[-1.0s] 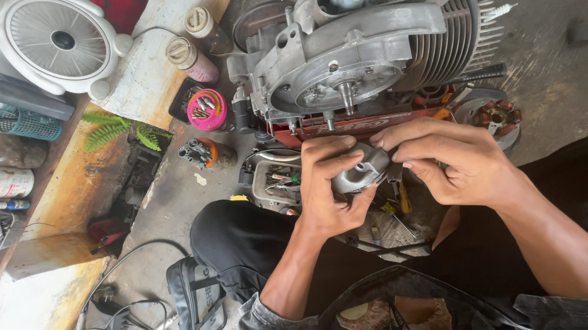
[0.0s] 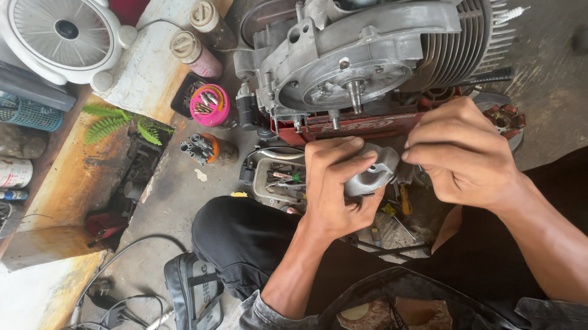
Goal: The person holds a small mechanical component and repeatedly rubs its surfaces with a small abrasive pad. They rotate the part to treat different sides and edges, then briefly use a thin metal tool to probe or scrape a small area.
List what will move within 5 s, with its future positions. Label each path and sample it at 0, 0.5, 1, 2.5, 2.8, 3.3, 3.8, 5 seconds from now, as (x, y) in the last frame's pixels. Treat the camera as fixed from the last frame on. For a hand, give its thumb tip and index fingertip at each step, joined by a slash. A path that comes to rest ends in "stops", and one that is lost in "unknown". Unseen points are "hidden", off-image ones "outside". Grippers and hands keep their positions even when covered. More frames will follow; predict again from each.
small dark abrasive pad: (404, 169) hidden hidden (439, 156) (440, 145) (414, 144) (419, 142) (436, 129)
left hand: (382, 173)/(368, 158) (384, 176)/(368, 160) (384, 175)/(366, 159) (368, 189)/(360, 176) (386, 180)/(356, 131) (344, 146)/(356, 112) (343, 144)/(365, 115) (327, 182)/(374, 126)
right hand: (415, 149)/(408, 160) (418, 159)/(405, 157) (423, 149)/(406, 159) (443, 161)/(439, 148) (441, 149)/(438, 136) (423, 150)/(415, 142) (428, 147)/(419, 137) (446, 136)/(439, 122)

